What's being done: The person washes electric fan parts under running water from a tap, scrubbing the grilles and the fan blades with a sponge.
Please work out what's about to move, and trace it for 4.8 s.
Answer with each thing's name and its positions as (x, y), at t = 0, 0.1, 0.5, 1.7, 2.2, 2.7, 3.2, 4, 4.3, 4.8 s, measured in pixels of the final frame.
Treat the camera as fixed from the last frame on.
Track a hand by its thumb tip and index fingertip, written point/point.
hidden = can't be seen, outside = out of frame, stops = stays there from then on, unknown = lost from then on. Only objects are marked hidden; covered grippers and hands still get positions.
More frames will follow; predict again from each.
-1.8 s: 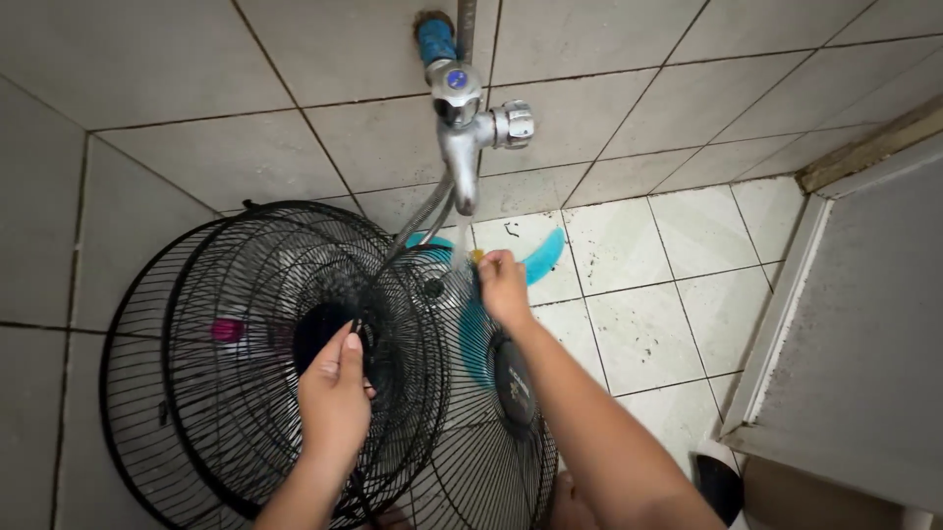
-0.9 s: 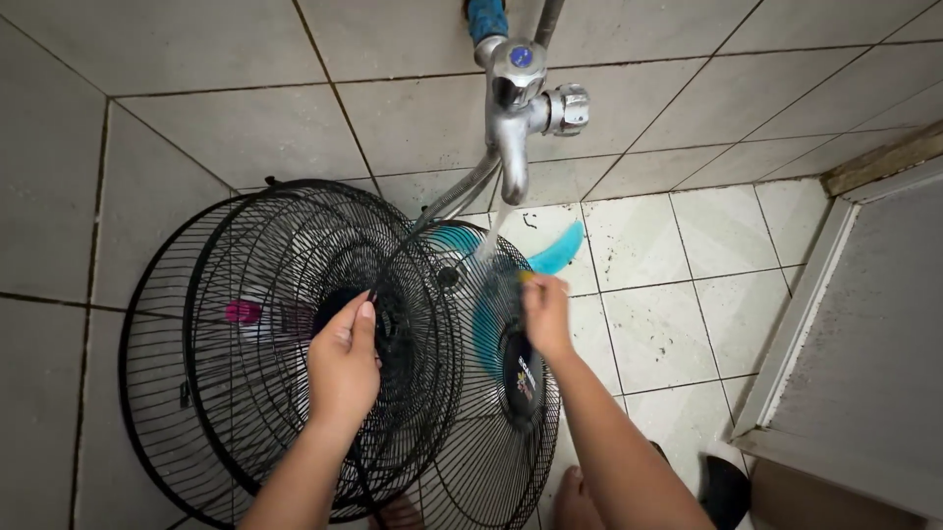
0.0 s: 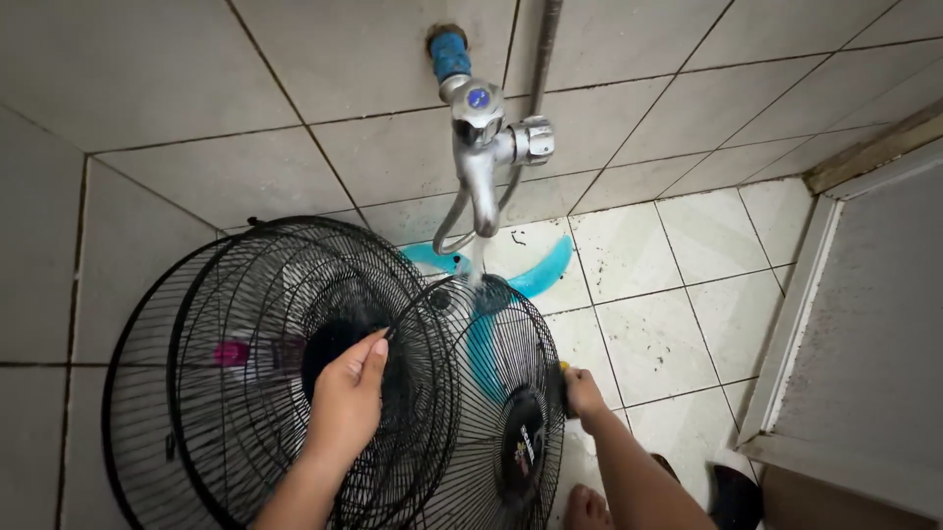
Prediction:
black wire fan grille with logo badge: (479, 420) (488, 419) (497, 428) (464, 439) (469, 438) (465, 442) (393, 486) (396, 479) (395, 440) (399, 376)
yellow and green sponge: (566, 380) (559, 360) (462, 263) (491, 277) (472, 282) (542, 287) (540, 119) (586, 228) (524, 332) (488, 320)
left hand: (383, 346)/(390, 333) (383, 342)/(391, 330) (400, 340)/(409, 332) (425, 402)/(355, 313) (424, 403)/(371, 329) (416, 360)/(349, 335) (294, 359)/(305, 378) (314, 358)/(342, 390) (272, 363)/(305, 403) (294, 354)/(313, 404)
right hand: (562, 359)/(564, 367) (561, 346)/(564, 355) (489, 263)/(485, 251) (520, 254)/(486, 252) (487, 249)/(451, 258) (545, 266)/(535, 270) (498, 137)/(514, 46) (553, 221)/(585, 204) (508, 320)/(515, 335) (476, 319)/(477, 323)

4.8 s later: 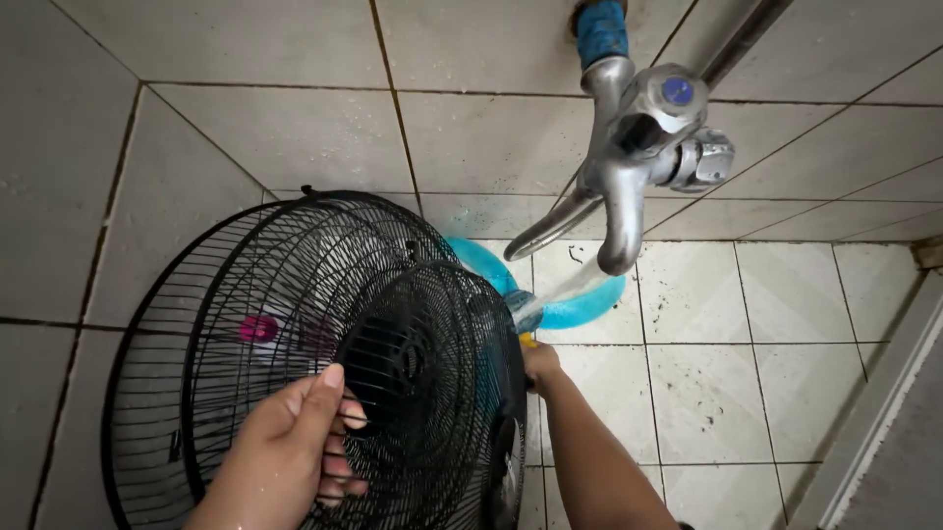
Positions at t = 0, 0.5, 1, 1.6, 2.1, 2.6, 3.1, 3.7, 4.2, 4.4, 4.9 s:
black wire fan grille with logo badge: (449, 412) (503, 452) outside outside outside outside outside outside outside outside outside
stacked black wire fan grilles: (302, 368) (302, 368) (302, 368) (302, 368) (341, 401) (327, 419) (325, 430) (340, 434) (400, 458) (441, 456) (399, 470)
yellow and green sponge: (526, 346) (582, 350) (705, 403) (783, 431) (861, 455) (716, 462) (683, 445) (681, 443) (667, 445) (653, 455) (661, 445)
teal three-blade fan propeller: (520, 311) (578, 316) (738, 381) (787, 397) (834, 420) (690, 441) (658, 428) (655, 429) (654, 423) (652, 440) (655, 431)
left hand: (338, 367)/(350, 428) (350, 365)/(359, 427) (324, 371)/(334, 428) (331, 357)/(344, 397) (336, 431)/(267, 409) (320, 443)/(248, 422) (314, 451)/(255, 461) (311, 457)/(257, 460) (415, 451)/(361, 449) (449, 442)/(378, 428) (354, 447)/(357, 419)
right hand: (514, 343)/(513, 346) (570, 349)/(573, 344) (686, 387)/(693, 391) (784, 438)/(794, 425) (808, 439)/(806, 432) (680, 459)/(681, 450) (653, 449)/(654, 441) (653, 448)/(654, 443) (647, 451)/(657, 445) (634, 463)/(647, 453) (642, 456)/(652, 441)

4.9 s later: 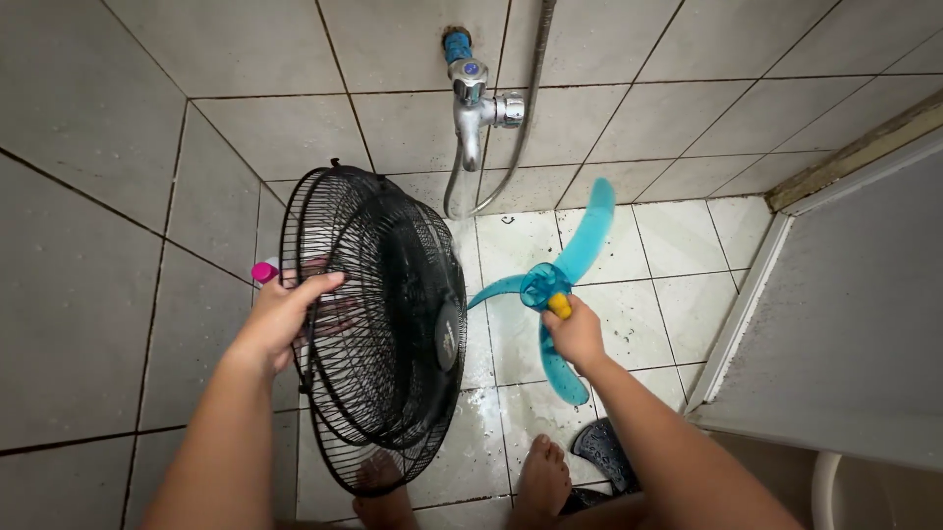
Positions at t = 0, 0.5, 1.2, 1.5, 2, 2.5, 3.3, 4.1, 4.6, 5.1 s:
black wire fan grille with logo badge: (405, 336) (461, 340) (523, 378) (545, 407) (519, 356) (562, 295) (608, 293) stops
stacked black wire fan grilles: (368, 306) (430, 306) (534, 347) (558, 374) (541, 339) (591, 301) (615, 299) stops
yellow and green sponge: (558, 306) (557, 307) (654, 334) (690, 344) (793, 309) (662, 325) (517, 265) (528, 261) (547, 284) (547, 284)
teal three-blade fan propeller: (545, 287) (550, 288) (601, 323) (678, 334) (783, 276) (633, 294) (601, 293) stops
left hand: (336, 277)/(337, 271) (438, 278)/(438, 278) (644, 399)/(608, 353) (675, 457)/(652, 423) (577, 465)/(594, 424) (546, 423)/(576, 392) (471, 223)/(477, 221) (460, 203)/(463, 206) (483, 213)/(490, 222) (707, 442)/(700, 431)
right hand: (545, 314)/(554, 307) (546, 317)/(557, 307) (605, 349)/(611, 354) (673, 349)/(682, 351) (766, 308)/(786, 304) (639, 323)/(636, 323) (511, 247)/(514, 249) (541, 239)/(523, 241) (715, 380)/(699, 366) outside

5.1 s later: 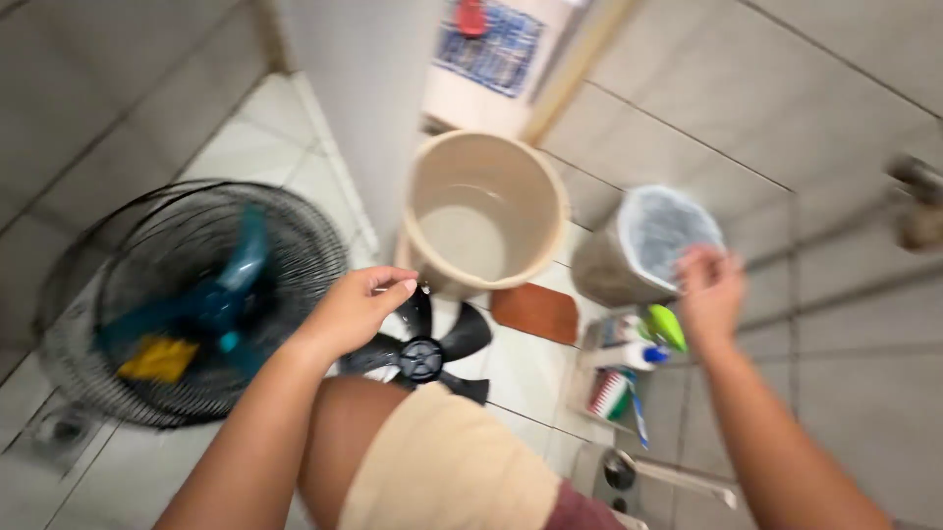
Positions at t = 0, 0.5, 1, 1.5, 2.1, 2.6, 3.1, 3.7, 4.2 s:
chrome bidet sprayer: hidden hidden hidden hidden (542, 339) (532, 316) (518, 306) (513, 307) (474, 318)
left hand: (410, 288)/(416, 281) (442, 232)/(442, 229) (269, 238)/(273, 233) (176, 266)/(182, 264) (45, 272)/(55, 265) outside outside (180, 313)/(191, 268) (246, 362)/(240, 332)
right hand: (690, 258)/(690, 262) outside outside (736, 244)/(750, 244) (536, 366)/(561, 369) (524, 321)/(532, 347) (508, 308)/(525, 324) (512, 314)/(523, 339) (468, 329)/(487, 338)

